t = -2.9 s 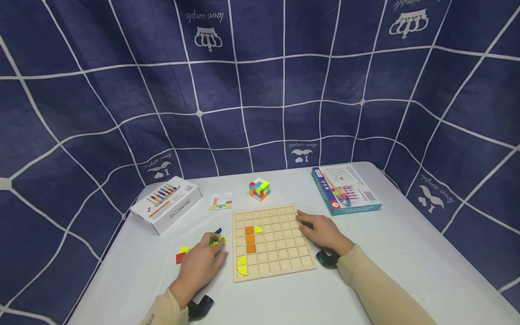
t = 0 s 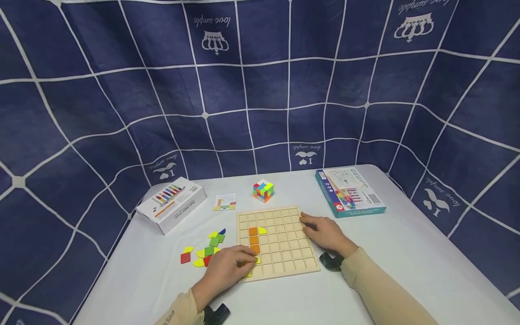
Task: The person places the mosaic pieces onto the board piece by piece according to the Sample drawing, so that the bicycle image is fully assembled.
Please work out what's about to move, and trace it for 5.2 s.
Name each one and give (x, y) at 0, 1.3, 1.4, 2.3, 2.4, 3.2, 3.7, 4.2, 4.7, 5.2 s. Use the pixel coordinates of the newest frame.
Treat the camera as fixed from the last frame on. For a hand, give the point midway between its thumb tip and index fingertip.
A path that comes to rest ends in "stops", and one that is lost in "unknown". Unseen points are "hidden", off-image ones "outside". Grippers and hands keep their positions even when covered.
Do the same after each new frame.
yellow quarter-circle piece: (201, 254) hidden hidden (202, 251) (202, 251) (224, 248) (251, 266) (256, 271) stops
left hand: (254, 267) (233, 258) (216, 248) (198, 257) (198, 257) (219, 254) (249, 273) (255, 279) stops

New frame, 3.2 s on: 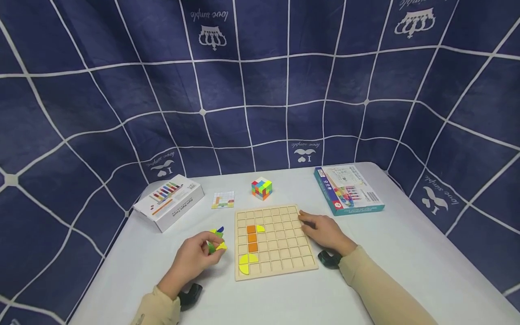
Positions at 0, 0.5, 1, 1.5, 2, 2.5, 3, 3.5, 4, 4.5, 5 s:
yellow quarter-circle piece: (222, 246) (249, 265) (253, 270) stops
green square piece: (211, 248) (211, 248) (211, 248) (211, 248) (211, 248) (211, 248) (211, 248) (211, 249) (212, 248) (227, 251) (258, 257)
left hand: (217, 252) (247, 271) (253, 278) (251, 280) (252, 277) (252, 275) (201, 249) (208, 254) (207, 253) (225, 256) (258, 263)

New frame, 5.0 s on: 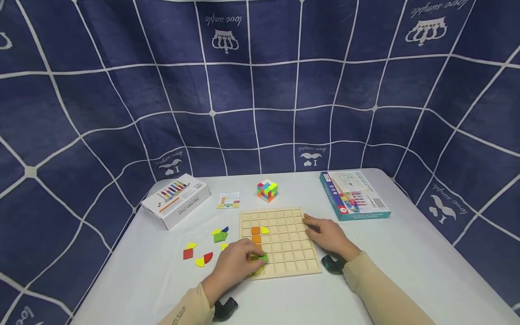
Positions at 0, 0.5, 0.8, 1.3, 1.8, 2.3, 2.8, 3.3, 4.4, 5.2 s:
green square piece: (218, 237) (218, 237) (218, 237) (218, 237) (221, 236) (237, 234) (270, 251) (277, 256) stops
left hand: (262, 264) (268, 264) (270, 265) (222, 238) (214, 243) (232, 241) (266, 259) (273, 264) (220, 238) (222, 240)

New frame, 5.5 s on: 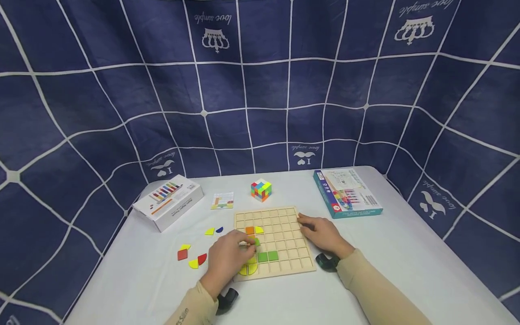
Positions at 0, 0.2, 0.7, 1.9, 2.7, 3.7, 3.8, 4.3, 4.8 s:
green square piece: (255, 242) (275, 254) (283, 255) stops
blue semicircle piece: (219, 230) (219, 230) (219, 230) (219, 229) (236, 229) (277, 265) stops
left hand: (251, 250) (270, 259) (279, 262) (217, 232) (235, 235) (276, 268) stops

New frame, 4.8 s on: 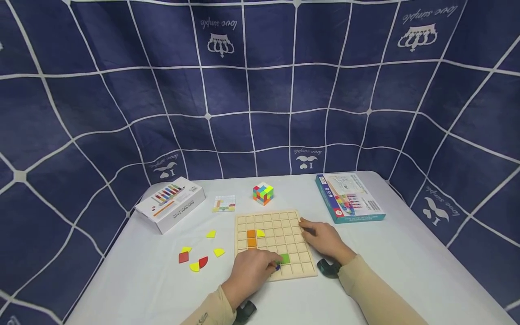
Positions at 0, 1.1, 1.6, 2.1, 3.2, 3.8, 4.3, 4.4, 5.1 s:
red quarter-circle piece: (203, 262) hidden (205, 260) (208, 259) (211, 258) (210, 255) stops
left hand: (277, 269) (215, 248) (202, 267) (206, 265) (211, 263) (205, 257) (209, 260) stops

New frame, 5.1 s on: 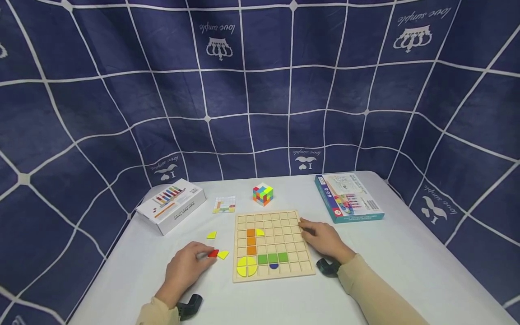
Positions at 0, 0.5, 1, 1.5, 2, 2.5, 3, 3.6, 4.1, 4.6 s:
red quarter-circle piece: (213, 254) (214, 254) (212, 253) (227, 248) (276, 250) (284, 249) (293, 248) stops
left hand: (210, 260) (211, 260) (211, 260) (225, 253) (275, 257) (288, 254) (291, 254) (288, 254) (208, 245) (177, 260)

